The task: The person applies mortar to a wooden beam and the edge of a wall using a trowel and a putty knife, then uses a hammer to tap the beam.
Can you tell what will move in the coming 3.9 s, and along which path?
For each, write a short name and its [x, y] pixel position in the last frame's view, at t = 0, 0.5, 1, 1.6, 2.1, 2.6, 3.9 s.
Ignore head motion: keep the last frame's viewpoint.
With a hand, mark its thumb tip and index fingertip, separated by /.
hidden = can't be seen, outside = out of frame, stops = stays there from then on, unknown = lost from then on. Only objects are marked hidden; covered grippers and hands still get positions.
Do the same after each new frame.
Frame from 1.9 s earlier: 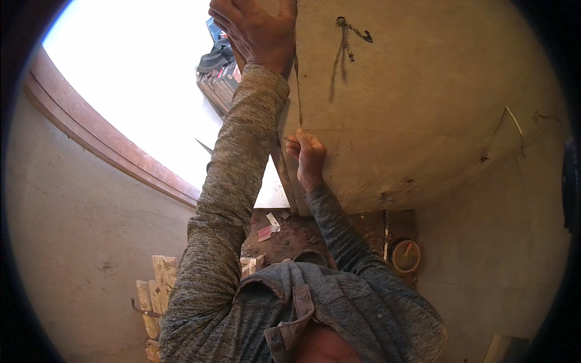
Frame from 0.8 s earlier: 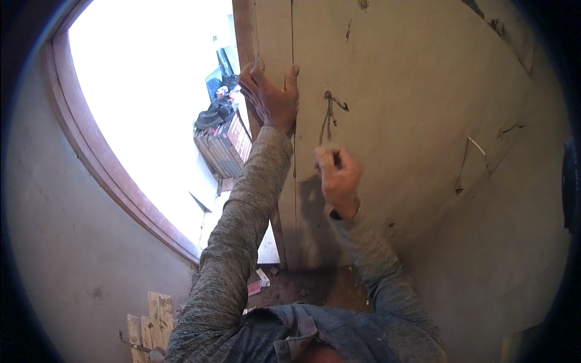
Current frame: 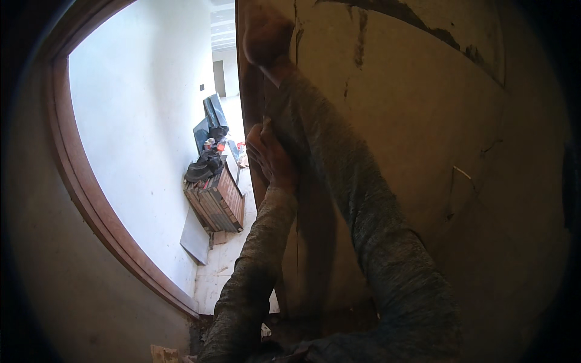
left hand: [271, 136]/[263, 124] [278, 137]/[268, 118] [287, 136]/[271, 118] [286, 153]/[262, 130] [289, 237]/[274, 231] [296, 235]/[280, 232] [297, 235]/[280, 234]
right hand: [237, 11]/[245, 25] [259, 1]/[259, 16] [254, 2]/[254, 18] [255, 13]/[258, 28] [258, 21]/[263, 35] [251, 17]/[257, 32] [243, 14]/[246, 25]

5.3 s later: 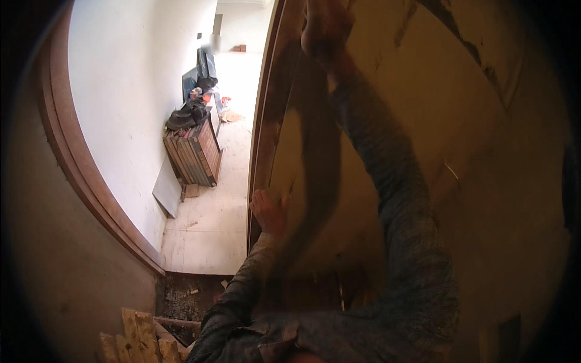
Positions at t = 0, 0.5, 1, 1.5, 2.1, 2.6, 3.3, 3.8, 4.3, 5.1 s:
left hand: [284, 195]/[268, 192] [285, 195]/[268, 192] [286, 196]/[270, 189] [287, 196]/[270, 190] [282, 197]/[270, 193] [284, 195]/[269, 192] [285, 195]/[270, 191] [279, 204]/[269, 198] [277, 199]/[267, 193] [305, 110]/[283, 83]
right hand: outside/[305, 7] [309, 8]/[304, 20] [299, 50]/[294, 66] [285, 90]/[280, 96] [287, 87]/[285, 92] [288, 84]/[288, 90] [276, 110]/[281, 108] [334, 203]/[335, 208] [331, 331]/[335, 334] [323, 316]/[327, 318]

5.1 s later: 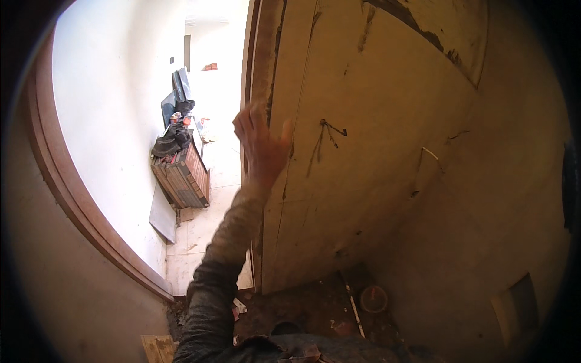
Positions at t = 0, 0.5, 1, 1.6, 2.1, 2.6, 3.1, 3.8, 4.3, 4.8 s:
wooden-handled hammer: outside outside outside outside outside outside outside outside outside [198, 263]
left hand: [287, 123]/[264, 102] [297, 60]/[252, 29] outside outside [253, 19]/[198, 8] [228, 221]/[191, 205] [224, 350]/[185, 356] unknown
right hand: [334, 313]/[339, 314] [340, 307]/[345, 309] [344, 303]/[348, 305] [351, 311]/[354, 314] [343, 267]/[344, 268] [334, 290]/[336, 290] [323, 299]/[325, 298] outside outside [262, 273]/[242, 264]

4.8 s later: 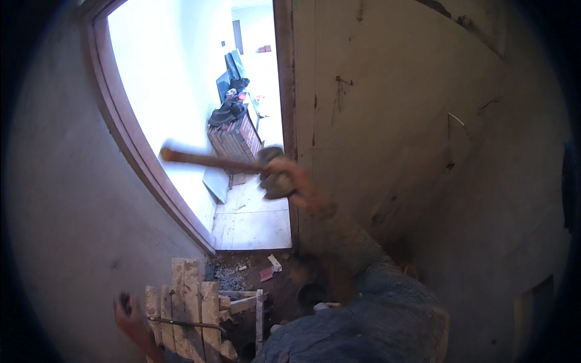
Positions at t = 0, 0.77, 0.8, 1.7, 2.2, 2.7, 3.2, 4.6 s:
wooden-handled hammer: [234, 166] [384, 8] [384, 7] [365, 0] [367, 2] [364, 6] [371, 55] [372, 156]
left hand: [137, 296]/[129, 292] [307, 20]/[267, 17] [308, 19]/[268, 17] [315, 19]/[274, 14] [317, 18]/[275, 13] [316, 22]/[273, 13] [315, 84]/[277, 62] [307, 153]/[282, 132]
right hand: [277, 176]/[266, 171] [410, 16]/[413, 17] [410, 14]/[412, 14] [391, 4]/[393, 4] [393, 7]/[398, 8] [390, 13]/[399, 16] [395, 57]/[397, 56] [393, 157]/[396, 154]

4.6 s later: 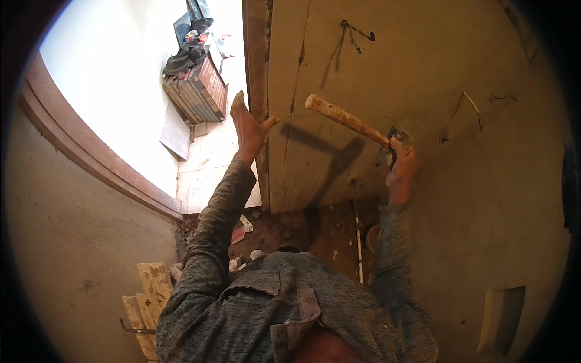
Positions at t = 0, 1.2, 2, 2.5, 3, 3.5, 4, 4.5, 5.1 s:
wooden-handled hammer: [366, 131] [361, 145] [363, 158] [376, 168] [374, 177] [334, 168] [200, 270] [165, 336] [166, 340]
left hand: [276, 118]/[242, 91] [269, 119]/[236, 96] outside unknown
right hand: [394, 139]/[397, 134] [386, 159]/[387, 158] [385, 173]/[387, 169] [392, 188]/[393, 184] [390, 195]/[388, 193] [356, 171]/[351, 172] [215, 239]/[214, 237] [167, 323]/[161, 311] [254, 255]/[256, 248]

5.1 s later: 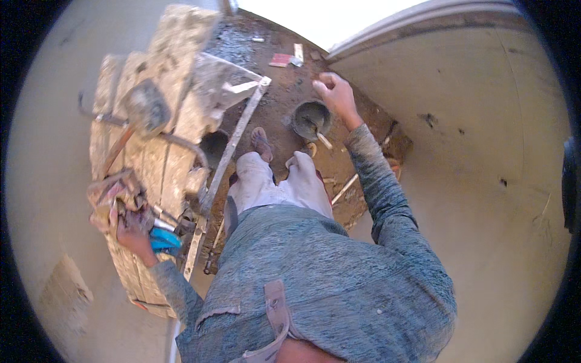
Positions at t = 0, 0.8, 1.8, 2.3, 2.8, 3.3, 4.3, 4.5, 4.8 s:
metal putty knife: hidden hidden [337, 141] [326, 141] [339, 112] [318, 135] [308, 129] [311, 133] [333, 133]
trowel with pale wooden handle: [318, 134] [318, 134] [318, 134] [318, 134] [327, 117] stops
left hand: [132, 213]/[120, 208] [113, 224]/[98, 223] [155, 200]/[141, 202] [146, 213]/[135, 216] [145, 222]/[136, 225] [142, 228]/[134, 232] [137, 229]/[132, 233] [133, 213]/[128, 216] [144, 199]/[140, 202]
right hand: [313, 86]/[319, 81] [333, 156]/[329, 158] [335, 138]/[331, 142] [321, 148]/[326, 149] [338, 120]/[345, 119] [320, 138]/[322, 136] [310, 130]/[311, 129] [318, 135]/[317, 134] [341, 141]/[337, 137]

